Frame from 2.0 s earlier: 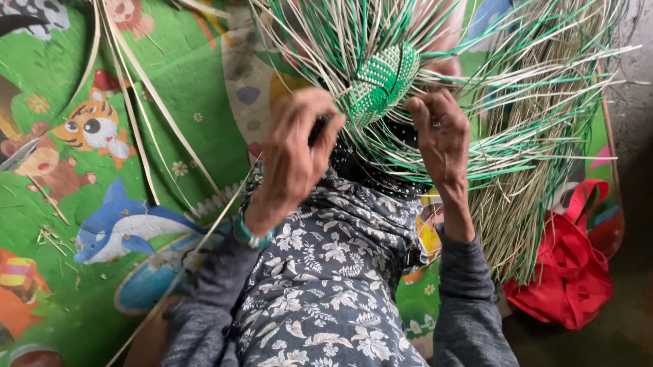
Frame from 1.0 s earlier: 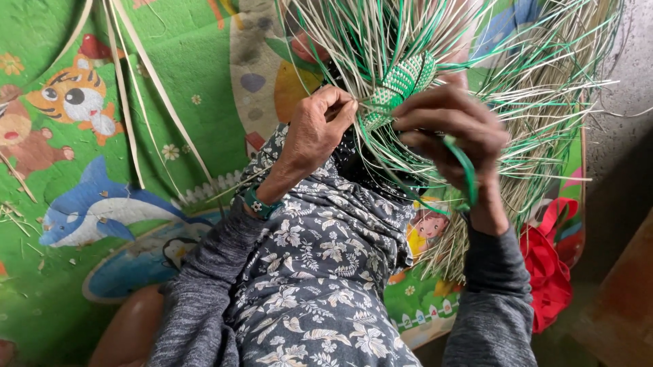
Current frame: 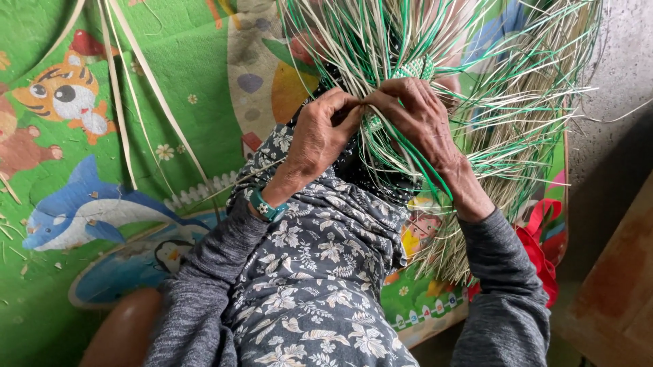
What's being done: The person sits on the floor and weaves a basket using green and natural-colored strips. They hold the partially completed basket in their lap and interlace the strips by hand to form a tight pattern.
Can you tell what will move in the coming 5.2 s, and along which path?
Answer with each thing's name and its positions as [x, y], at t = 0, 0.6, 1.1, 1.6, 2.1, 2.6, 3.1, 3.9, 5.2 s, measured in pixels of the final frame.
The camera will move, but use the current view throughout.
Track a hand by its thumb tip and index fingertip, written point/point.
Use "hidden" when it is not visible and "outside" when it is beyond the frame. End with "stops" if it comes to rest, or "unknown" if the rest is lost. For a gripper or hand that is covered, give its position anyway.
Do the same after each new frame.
left hand: [365, 109]/[367, 111] [358, 116]/[363, 112] [364, 115]/[364, 113] [360, 112]/[363, 116] [364, 116]/[369, 108] [362, 111]/[363, 113] [367, 118]/[358, 114] [366, 118]/[362, 114] [365, 123]/[369, 109]
right hand: [374, 108]/[369, 99] [369, 105]/[370, 102] [365, 103]/[366, 99] [375, 125]/[363, 122] [376, 105]/[372, 94] [382, 119]/[372, 119] [362, 112]/[376, 105] [368, 105]/[375, 104] [364, 107]/[371, 92]

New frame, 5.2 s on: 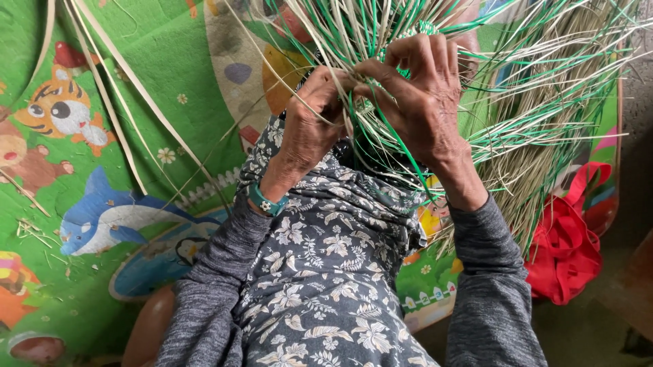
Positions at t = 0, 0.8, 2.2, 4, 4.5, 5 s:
partly woven green and natural basket: [400, 59] [406, 53] [406, 52] [416, 91] [389, 84] [360, 76]
left hand: [360, 101]/[361, 84] [361, 97]/[355, 96] [350, 86]/[352, 80] [346, 60]/[334, 49] unknown
right hand: [351, 85]/[359, 65] [354, 73]/[362, 67] [354, 80]/[356, 75] [362, 156]/[363, 156] [454, 185]/[467, 180] [542, 216]/[559, 223]

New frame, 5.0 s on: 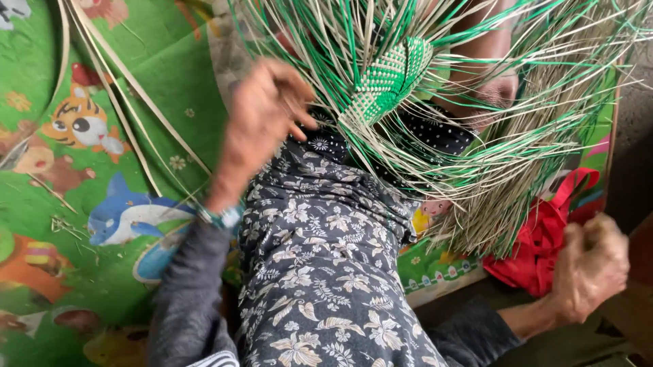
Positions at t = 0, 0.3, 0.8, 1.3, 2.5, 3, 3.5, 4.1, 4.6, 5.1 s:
partly woven green and natural basket: [390, 80] [390, 71] [376, 59] [384, 64] [373, 63] [371, 63] [358, 67] stops
left hand: [307, 79]/[298, 64] [358, 107]/[346, 95] [336, 83]/[328, 84] [338, 74]/[310, 43] [326, 95]/[330, 99] [330, 99]/[334, 96] [326, 96]/[332, 99] [331, 99]/[334, 95] [329, 103]/[336, 91] [329, 98]/[326, 95]
right hand: [562, 224]/[580, 233] [397, 108]/[392, 97] [346, 86]/[336, 60] [292, 117]/[299, 127] [358, 126]/[385, 134] [349, 101]/[342, 70] [351, 86]/[346, 70] [332, 91]/[321, 88] [325, 81]/[325, 84] [325, 84]/[324, 87]

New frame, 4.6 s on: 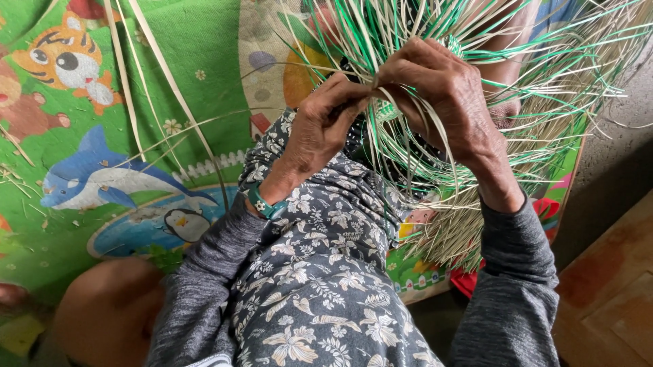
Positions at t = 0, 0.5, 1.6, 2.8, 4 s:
left hand: [365, 104]/[375, 93] [368, 98]/[364, 95] [365, 110]/[368, 110] [361, 99]/[365, 100] [369, 105]/[368, 106]
right hand: [378, 80]/[377, 84] [378, 84]/[375, 87] [371, 97]/[376, 88] [372, 109]/[372, 110] [364, 90]/[384, 93]

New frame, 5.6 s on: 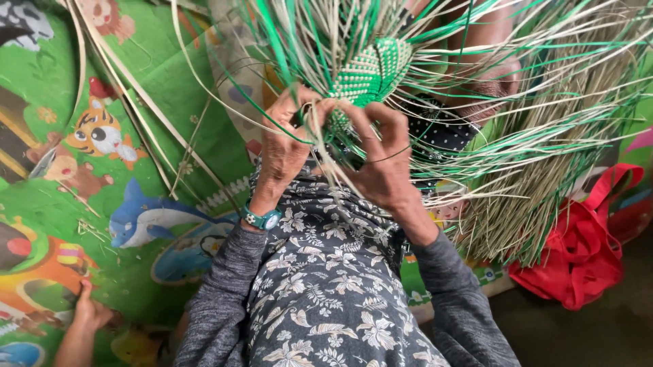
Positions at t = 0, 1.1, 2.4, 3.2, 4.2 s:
partly woven green and natural basket: [371, 77] [354, 86] [374, 66] [371, 69] [371, 70]
right hand: [320, 154]/[344, 105] [485, 173]/[545, 171] [335, 100]/[323, 79] [337, 83]/[325, 69] [340, 81]/[320, 84]

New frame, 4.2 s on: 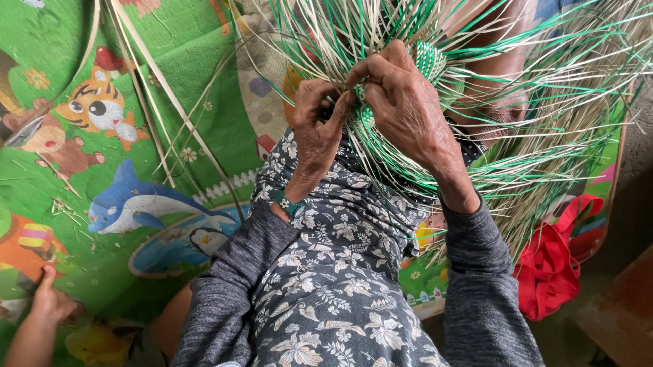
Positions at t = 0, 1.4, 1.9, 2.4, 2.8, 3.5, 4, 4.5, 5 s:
left hand: [350, 96]/[344, 94] [350, 96]/[326, 84] [346, 99]/[330, 94] [343, 107]/[339, 100] [350, 100]/[343, 88] [349, 90]/[347, 100] [324, 95]/[317, 98] [345, 90]/[332, 100] [348, 98]/[346, 105]
right hand: [373, 85]/[352, 86] [361, 90]/[345, 80] [365, 88]/[349, 83] [369, 88]/[352, 84] [361, 90]/[345, 78] [343, 89]/[359, 88] [295, 209]/[281, 209] [396, 115]/[400, 119] [374, 132]/[396, 138]

